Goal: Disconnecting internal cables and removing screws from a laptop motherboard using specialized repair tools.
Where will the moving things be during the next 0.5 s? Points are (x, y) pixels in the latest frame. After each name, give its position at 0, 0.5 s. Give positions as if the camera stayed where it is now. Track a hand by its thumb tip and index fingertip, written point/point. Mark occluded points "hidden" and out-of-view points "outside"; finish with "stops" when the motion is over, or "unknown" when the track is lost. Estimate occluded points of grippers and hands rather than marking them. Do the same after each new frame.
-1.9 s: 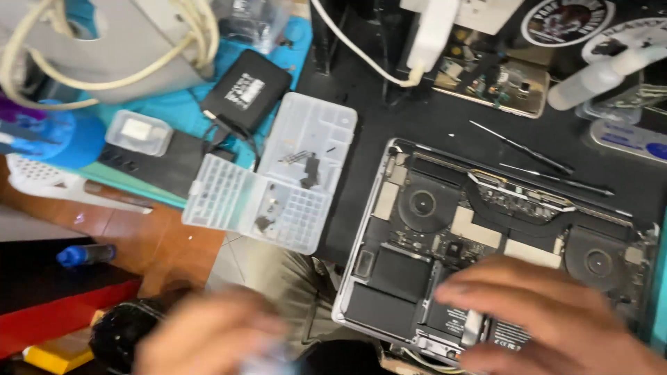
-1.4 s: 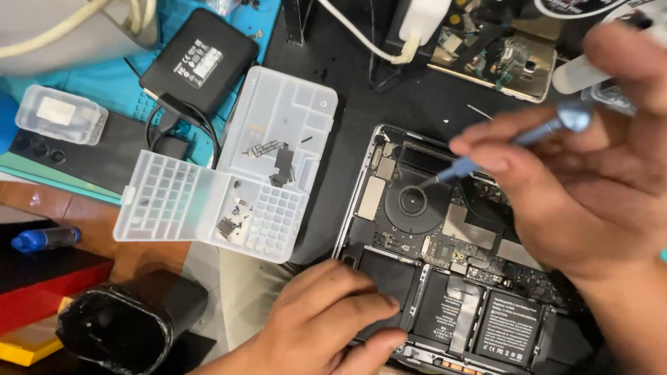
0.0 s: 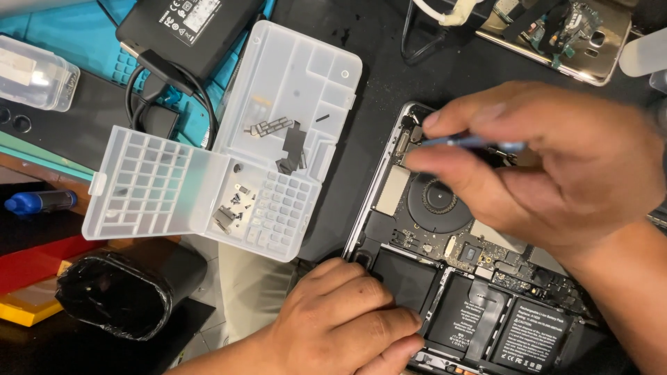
light blue precision screwdriver: (467, 143) (441, 141)
right hand: (412, 155)/(479, 109) (407, 152)/(437, 146)

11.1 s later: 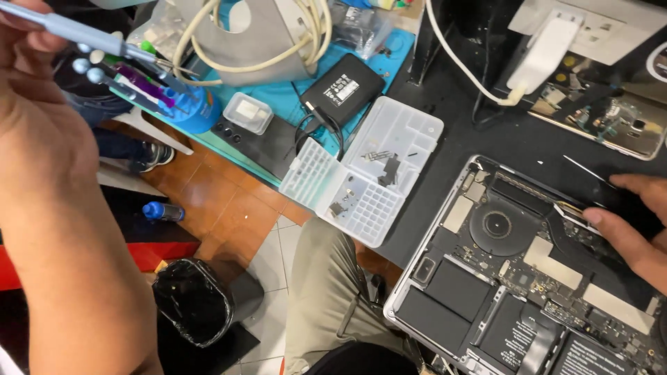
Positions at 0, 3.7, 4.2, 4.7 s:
light blue precision screwdriver: hidden (131, 92) (61, 84) (196, 291)
left hand: outside/(31, 15) (145, 96)/(136, 88) (87, 91)/(75, 96) (230, 314)/(234, 302)

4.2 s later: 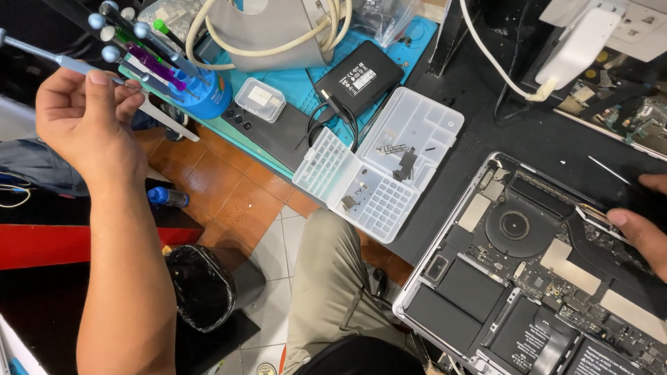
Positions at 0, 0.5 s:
light blue precision screwdriver: (71, 64) (204, 281)
left hand: (96, 72)/(85, 77) (237, 305)/(242, 293)

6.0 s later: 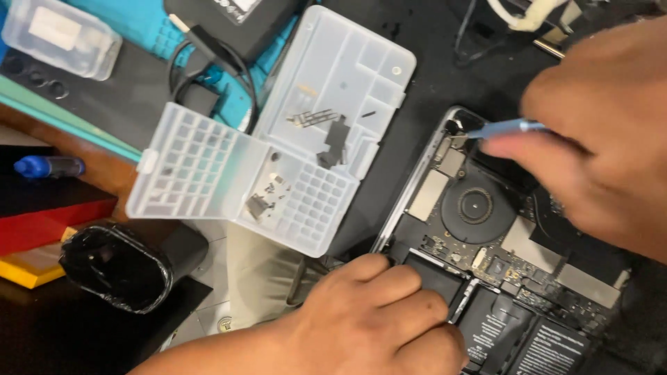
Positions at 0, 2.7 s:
left hand: (455, 328)/(429, 344) (253, 248)/(256, 212)

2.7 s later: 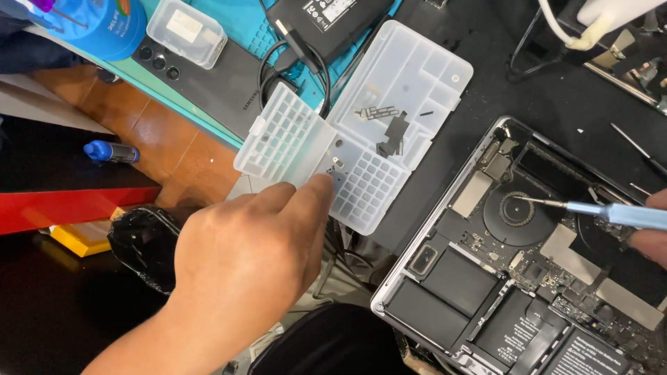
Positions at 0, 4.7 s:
left hand: (314, 209)/(319, 179) (437, 115)/(451, 135)

